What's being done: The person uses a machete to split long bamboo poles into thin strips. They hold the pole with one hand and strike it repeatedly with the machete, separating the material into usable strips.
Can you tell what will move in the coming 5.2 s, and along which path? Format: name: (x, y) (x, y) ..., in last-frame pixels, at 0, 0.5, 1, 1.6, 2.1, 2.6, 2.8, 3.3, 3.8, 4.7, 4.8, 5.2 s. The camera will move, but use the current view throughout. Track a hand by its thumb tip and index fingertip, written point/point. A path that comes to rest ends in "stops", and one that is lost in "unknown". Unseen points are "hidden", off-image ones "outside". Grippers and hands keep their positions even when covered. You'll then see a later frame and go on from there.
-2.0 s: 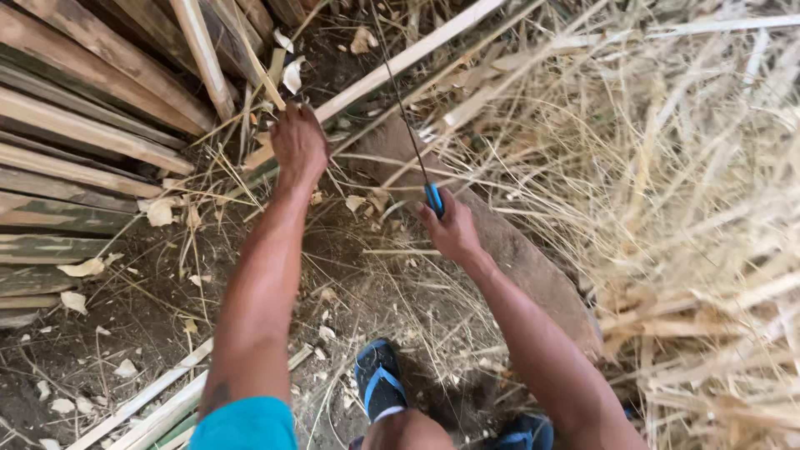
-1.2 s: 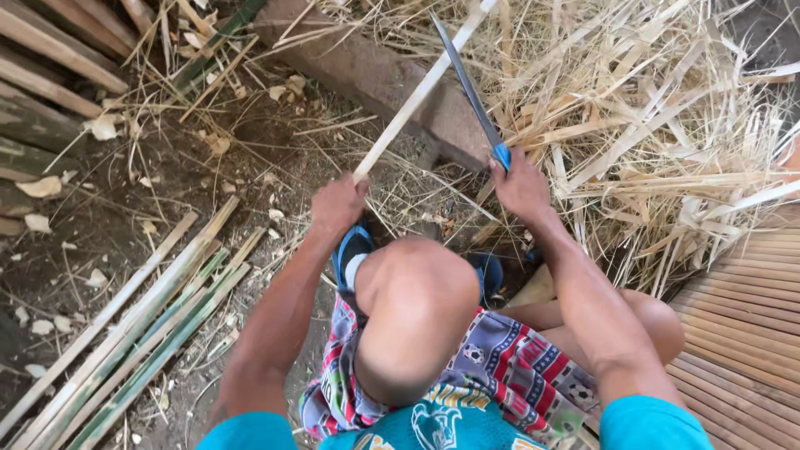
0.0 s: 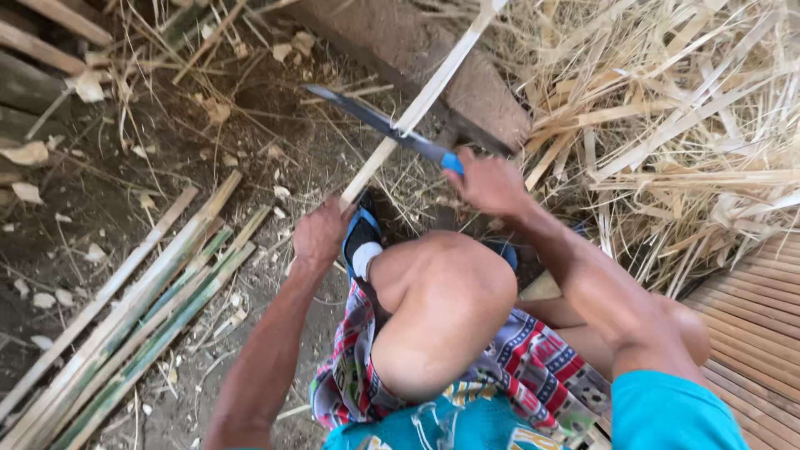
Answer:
machete with blue handle: (390, 129) (458, 77) (455, 91) (415, 107) (392, 158) (415, 136) (440, 96) (387, 164) (423, 112) (411, 120) (406, 141) (418, 118)
long pale bamboo strip: (406, 122) (387, 135) (403, 138) (386, 160) (374, 171) (383, 164) (373, 179) (383, 179) (373, 186) (372, 178) (369, 182) (378, 171)
left hand: (351, 206)/(331, 207) (338, 222)/(316, 217) (356, 207)/(337, 206) (387, 182)/(372, 179) (366, 194)/(350, 194) (379, 185)/(362, 184) (364, 206)/(346, 206) (383, 200)/(363, 193) (366, 209)/(349, 208) (372, 199)/(351, 194) (357, 207)/(342, 202) (376, 191)/(363, 181)
right hand: (439, 181)/(458, 175) (482, 126)/(499, 133) (475, 136)/(495, 136) (471, 161)/(488, 161) (478, 169)/(484, 166) (471, 166)/(493, 158) (478, 158)/(500, 157) (464, 173)/(481, 167) (469, 178)/(487, 173) (466, 177)/(485, 172) (486, 155)/(505, 151) (472, 172)/(488, 170)

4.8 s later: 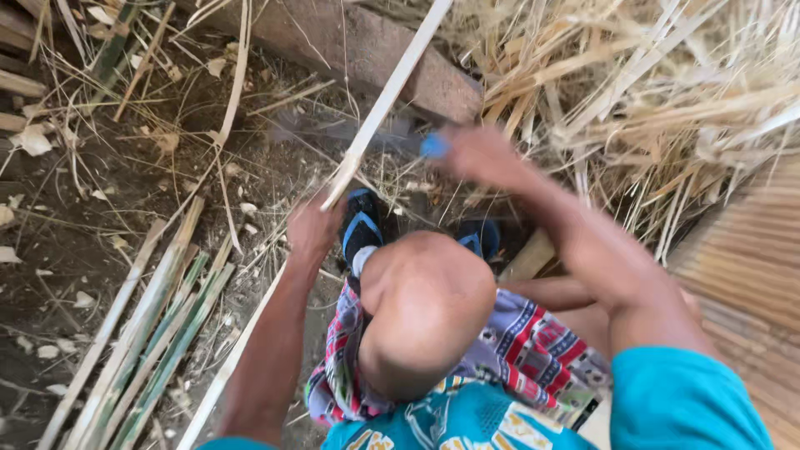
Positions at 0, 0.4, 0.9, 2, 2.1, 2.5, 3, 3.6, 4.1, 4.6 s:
machete with blue handle: (368, 135) (374, 109) (377, 129) (426, 63) (421, 76) (498, 45) (428, 65) (447, 72) (419, 64) (411, 92)
long pale bamboo strip: (340, 183) (346, 171) (341, 193) (347, 183) (351, 185) (339, 192) (357, 176) (365, 180) (355, 177) (362, 173)
left hand: (332, 210)/(318, 207) (348, 191)/(334, 184) (334, 228)/(322, 229) (338, 227)/(318, 229) (349, 212)/(328, 211) (327, 250)/(305, 247) (350, 187)/(348, 204) (339, 206)/(337, 213) (332, 231)/(331, 240) (348, 211)/(348, 206)
right hand: (451, 136)/(470, 128) (438, 155)/(456, 150) (444, 158)/(462, 145) (471, 110)/(492, 95) (455, 138)/(472, 125) (516, 93)/(537, 97) (468, 136)/(485, 128) (478, 117)/(496, 118) (476, 123)/(498, 122) (467, 145)/(487, 139)

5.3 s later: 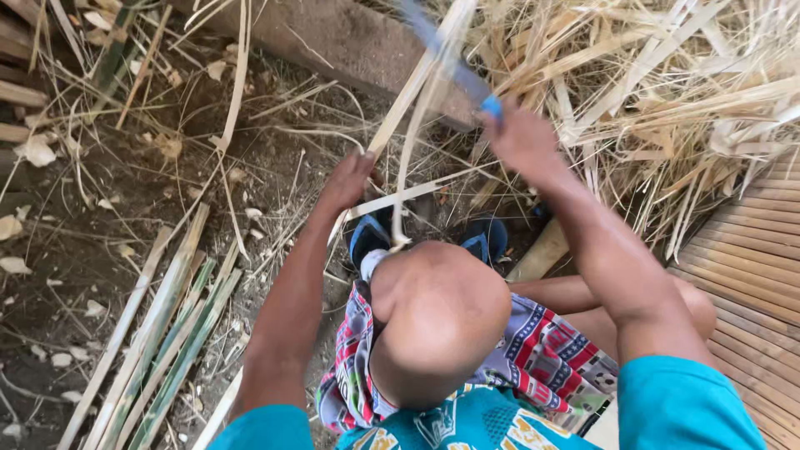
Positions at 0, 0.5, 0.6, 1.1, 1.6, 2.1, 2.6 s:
machete with blue handle: (448, 58) (383, 138) (476, 41) (386, 129) (441, 45) (388, 125) (370, 140)
long pale bamboo strip: (375, 148) (362, 171) (360, 185) (378, 147) (383, 164) (387, 147) (387, 134)
left hand: (365, 160)/(360, 164) (321, 233)/(325, 227) (312, 254)/(312, 249) (373, 159)/(371, 173) (354, 214)/(351, 220) (370, 182)/(367, 185) (360, 173)/(356, 193)
right hand: (477, 118)/(500, 121) (483, 109)/(506, 106) (504, 87)/(529, 89) (473, 134)/(489, 117) (494, 107)/(503, 97) (479, 127)/(489, 127) (440, 164)/(454, 156)

